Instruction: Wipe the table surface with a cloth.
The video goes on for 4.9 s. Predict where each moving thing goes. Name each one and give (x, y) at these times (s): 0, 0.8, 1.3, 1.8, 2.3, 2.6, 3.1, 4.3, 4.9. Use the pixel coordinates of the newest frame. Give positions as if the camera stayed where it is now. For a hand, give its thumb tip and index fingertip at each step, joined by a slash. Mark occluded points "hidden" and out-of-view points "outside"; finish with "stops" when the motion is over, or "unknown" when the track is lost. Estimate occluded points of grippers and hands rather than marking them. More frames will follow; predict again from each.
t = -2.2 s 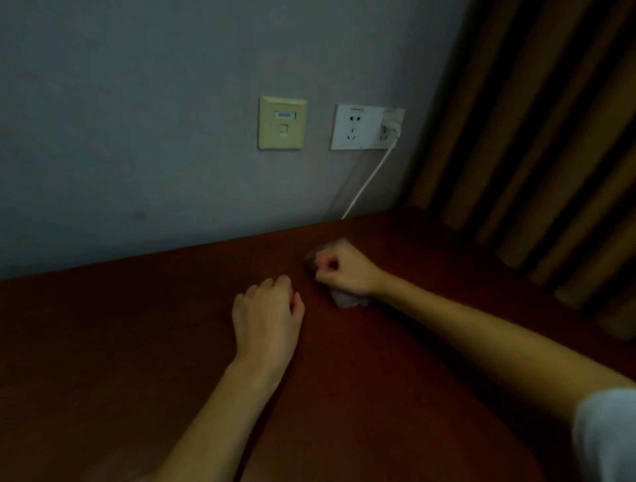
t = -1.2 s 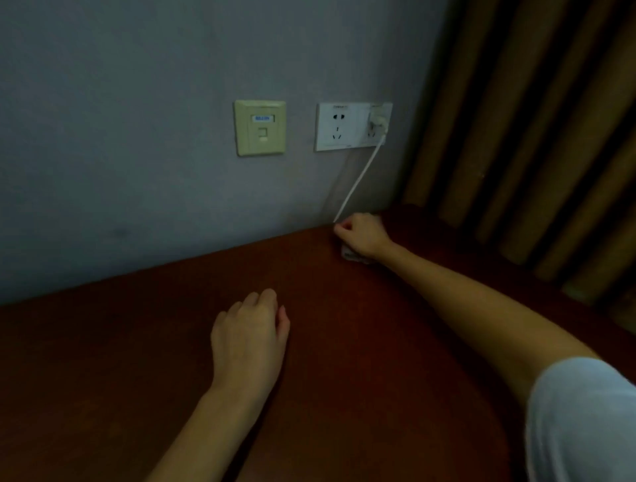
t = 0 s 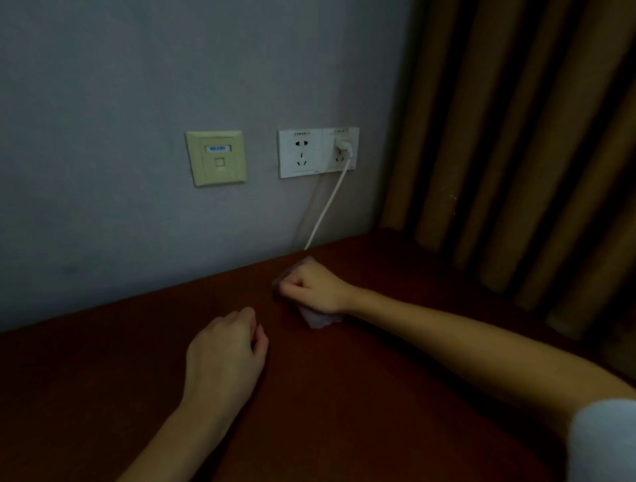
small gray-purple cloth: (310, 295) (342, 295) (427, 276) (328, 289) (396, 356) (370, 296) (425, 396) (586, 400) outside
left hand: (259, 330)/(250, 342) (260, 335)/(252, 344) (259, 326)/(250, 341) (258, 328)/(247, 341) (257, 328)/(248, 342) (258, 326)/(248, 344) (269, 335)/(258, 356) (354, 422)/(342, 456) (349, 424)/(334, 452)
right hand: (281, 284)/(302, 294) (315, 285)/(334, 300) (410, 256)/(422, 285) (303, 272)/(321, 284) (360, 350)/(382, 377) (348, 282)/(356, 300) (385, 392)/(413, 424) (540, 368)/(553, 406) outside

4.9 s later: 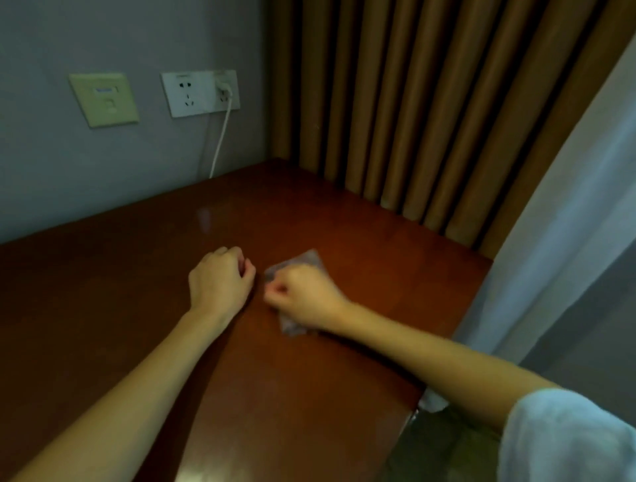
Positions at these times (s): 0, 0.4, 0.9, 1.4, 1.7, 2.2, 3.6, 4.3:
small gray-purple cloth: (297, 288) (444, 300) (423, 263) (426, 301) (410, 256) (470, 274) (284, 439) outside
left hand: (246, 258)/(238, 272) (250, 256)/(243, 269) (247, 259)/(240, 273) (250, 259)/(244, 272) (250, 258)/(243, 273) (249, 258)/(243, 274) (123, 354)/(109, 374) outside
right hand: (268, 289)/(282, 304) (410, 294)/(416, 312) (400, 249)/(405, 269) (388, 293)/(403, 313) (385, 249)/(404, 266) (439, 265)/(463, 284) (233, 450)/(242, 444) outside

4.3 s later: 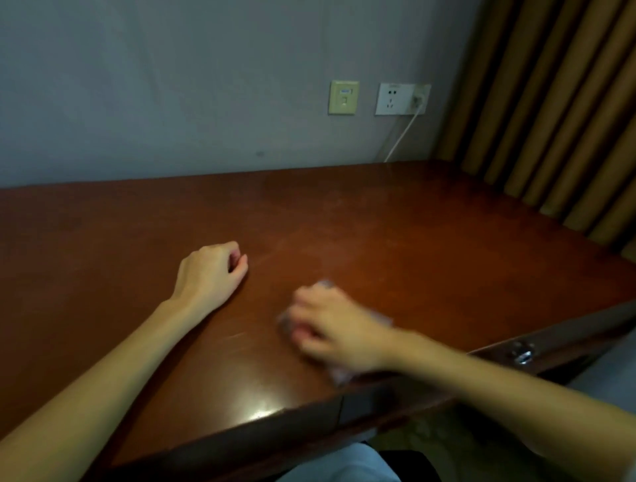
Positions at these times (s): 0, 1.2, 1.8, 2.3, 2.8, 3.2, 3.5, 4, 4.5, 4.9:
small gray-purple cloth: (332, 328) (261, 274) (305, 209) (329, 185) (221, 207) (253, 178) (176, 200) (199, 180) (29, 205) (85, 188)
left hand: (244, 254)/(234, 266) (219, 224)/(210, 235) (202, 216)/(194, 227) (161, 208)/(152, 219) (150, 210)/(142, 221) (151, 204)/(147, 212) (98, 231)/(88, 238) outside outside outside
right hand: (295, 332)/(297, 330) (229, 285)/(236, 279) (282, 218)/(288, 210) (315, 172)/(326, 179) (198, 205)/(208, 210) (233, 170)/(245, 173) (153, 196)/(165, 194) (171, 173)/(191, 179) outside (66, 173)/(86, 182)

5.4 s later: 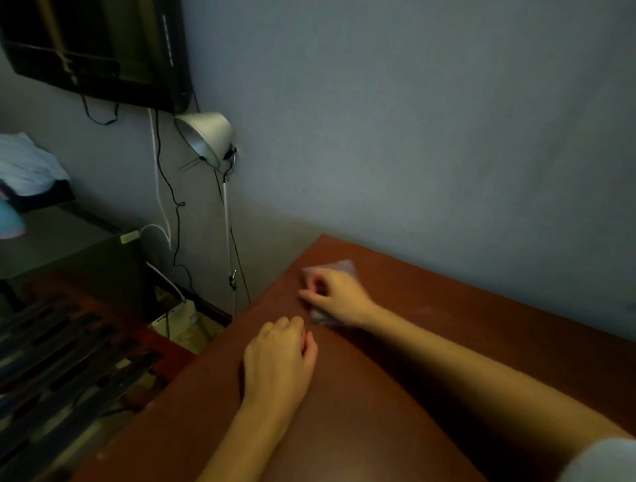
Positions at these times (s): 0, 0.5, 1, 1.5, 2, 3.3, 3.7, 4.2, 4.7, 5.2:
small gray-purple cloth: (332, 288) (290, 253) (300, 249) (365, 256) (553, 338) (311, 329) (273, 392) outside (220, 458) (454, 333)
left hand: (308, 344)/(302, 347) (310, 354)/(304, 350) (311, 351)/(302, 349) (311, 349)/(300, 349) (309, 344)/(299, 353) outside/(76, 470) outside outside outside outside
right hand: (305, 293)/(315, 295) (264, 249)/(273, 258) (276, 268)/(283, 260) (348, 249)/(352, 237) (520, 330)/(534, 314) (284, 341)/(293, 303) (266, 426)/(251, 365) outside outside/(187, 431) (436, 340)/(430, 309)

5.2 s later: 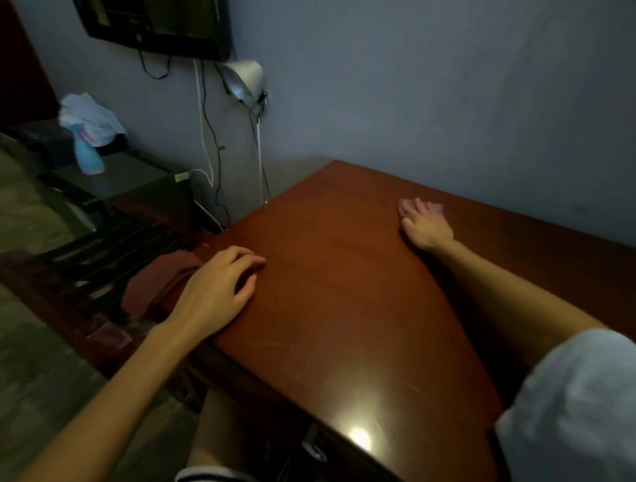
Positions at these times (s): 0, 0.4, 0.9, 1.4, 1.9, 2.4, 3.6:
small gray-purple cloth: (420, 212) (341, 317) (349, 295) outside (477, 421) (237, 309) (210, 302)
left hand: (256, 273)/(264, 255) (299, 256)/(286, 267) (292, 265)/(280, 279) (366, 312)/(348, 322) (322, 312)/(304, 327) (169, 293)/(168, 291) (190, 279)/(181, 254)
right hand: (406, 214)/(407, 198) (354, 353)/(326, 320) (351, 319)/(334, 283) outside (420, 386)/(455, 350) (189, 333)/(195, 286) (205, 289)/(210, 263)

